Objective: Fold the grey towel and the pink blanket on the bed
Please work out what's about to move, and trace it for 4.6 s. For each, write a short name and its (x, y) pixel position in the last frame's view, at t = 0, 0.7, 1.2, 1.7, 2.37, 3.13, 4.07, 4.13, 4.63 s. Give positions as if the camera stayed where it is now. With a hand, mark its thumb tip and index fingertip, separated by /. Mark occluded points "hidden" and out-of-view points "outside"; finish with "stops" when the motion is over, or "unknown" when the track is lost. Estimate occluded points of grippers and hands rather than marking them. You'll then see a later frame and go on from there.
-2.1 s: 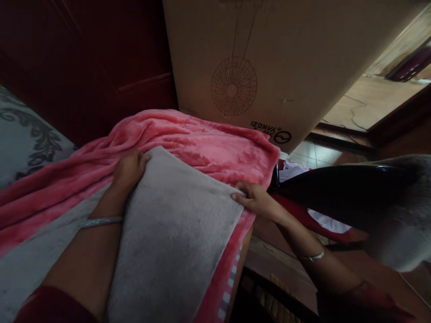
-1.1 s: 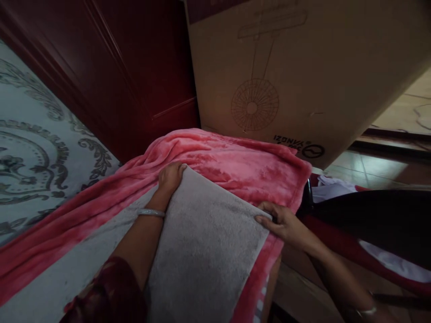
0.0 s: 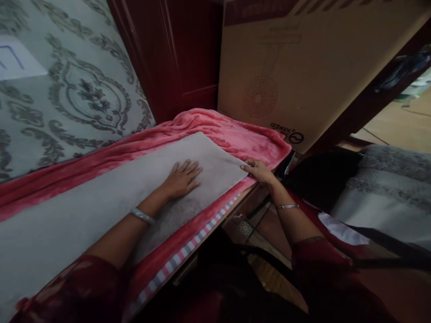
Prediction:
grey towel: (114, 202) (89, 219) (139, 211) (138, 211) (107, 193) (103, 218) (110, 213) (111, 213) (115, 213)
left hand: (198, 182)/(201, 169) (160, 160)/(157, 161) (161, 150)/(156, 153) (160, 152)/(157, 153) (161, 149)/(161, 150) (189, 197)/(191, 181) (187, 205)/(180, 183) (186, 205)/(180, 183) (179, 199)/(172, 181)
right hand: (239, 167)/(244, 169) (237, 168)/(242, 171) (239, 167)/(243, 170) (238, 166)/(243, 170) (238, 166)/(242, 170) (238, 167)/(243, 170) (187, 162)/(182, 154) (187, 158)/(183, 150) (177, 155)/(177, 147)

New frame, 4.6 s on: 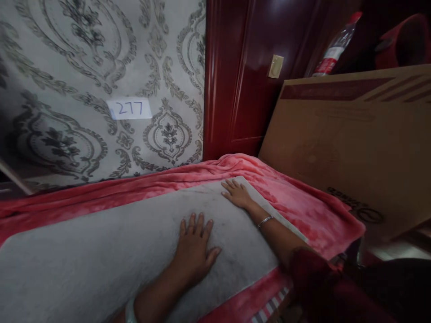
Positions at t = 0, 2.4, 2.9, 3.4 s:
grey towel: (152, 242) (189, 251) (187, 246) (188, 248)
left hand: (219, 251)/(212, 223) outside outside (3, 284)/outside

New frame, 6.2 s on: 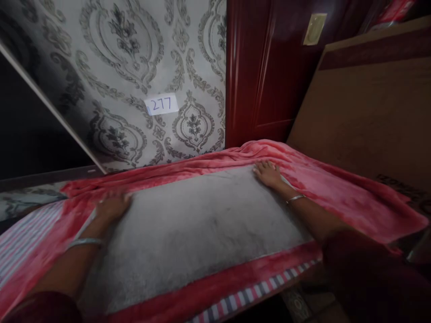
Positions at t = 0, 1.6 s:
left hand: (133, 194)/(127, 192) (76, 249)/(69, 258)
right hand: (252, 171)/(252, 165) (299, 198)/(301, 194)

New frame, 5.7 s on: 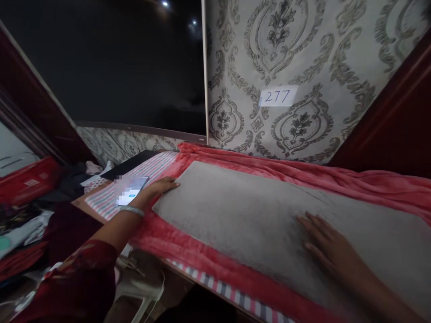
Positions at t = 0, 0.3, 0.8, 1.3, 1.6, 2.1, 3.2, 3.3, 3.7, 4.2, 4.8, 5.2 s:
grey towel: (276, 220) (272, 225) (280, 229) (335, 239) (318, 240) (313, 236) (319, 235) (317, 233) (318, 237) stops
left hand: (182, 187)/(179, 186) (175, 194)/(177, 192) (212, 184)/(218, 179) (246, 216)/(256, 210) (248, 224)/(256, 208) (240, 242)/(248, 241) (275, 258)/(287, 257) (274, 257)/(282, 252) (278, 263)/(283, 264) (281, 265)/(285, 270) (258, 249)/(267, 229) (256, 253)/(266, 245)
right hand: (304, 244)/(296, 221) (290, 248)/(285, 225) (289, 244)/(283, 222) (289, 242)/(283, 220) (288, 219)/(282, 205) (251, 192)/(255, 197) (277, 194)/(277, 197) (276, 194)/(277, 197) (280, 195)/(280, 199) (283, 197)/(283, 196) (259, 194)/(265, 178) (258, 197)/(260, 185)

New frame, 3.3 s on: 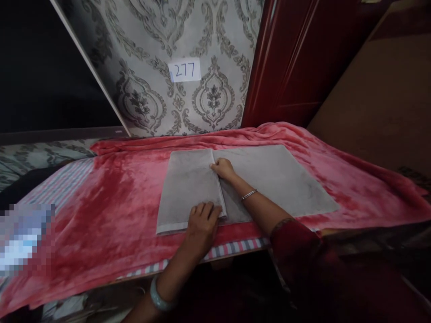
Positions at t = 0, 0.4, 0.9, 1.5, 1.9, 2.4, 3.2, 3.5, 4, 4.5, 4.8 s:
left hand: (216, 214)/(220, 208) (219, 217)/(223, 215) (222, 217)/(226, 218) (206, 215)/(208, 196) (203, 220)/(210, 209) (198, 159)/(203, 159) (202, 164)/(207, 160) (199, 161)/(203, 156) (197, 175)/(200, 165) (195, 174)/(199, 164) (176, 163)/(174, 158)
right hand: (211, 166)/(213, 168) (214, 165)/(215, 168) (216, 166)/(216, 165) (197, 171)/(199, 156) (197, 175)/(197, 163) (183, 198)/(176, 181) (198, 255)/(176, 232) (200, 194)/(195, 173) (205, 197)/(200, 180) (231, 254)/(216, 222) (227, 216)/(217, 198)

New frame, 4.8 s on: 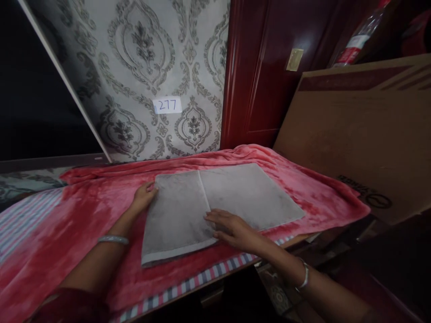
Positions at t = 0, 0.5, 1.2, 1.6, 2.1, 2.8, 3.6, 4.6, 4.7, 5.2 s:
grey towel: (219, 201) (221, 202) (223, 206) (223, 207) (219, 203) (182, 222) (179, 220) (185, 218) stops
left hand: (161, 188)/(159, 183) (163, 201)/(161, 201) (161, 215)/(162, 208) (163, 218)/(160, 207) (160, 214)/(158, 203) unknown
right hand: (212, 236)/(202, 219) (202, 248)/(193, 227) (194, 178)/(188, 170) (193, 181)/(190, 175) (195, 174)/(194, 171) (163, 184)/(158, 178) (158, 188)/(160, 184) (170, 184)/(169, 185) (169, 185)/(169, 185) (170, 183)/(169, 176)

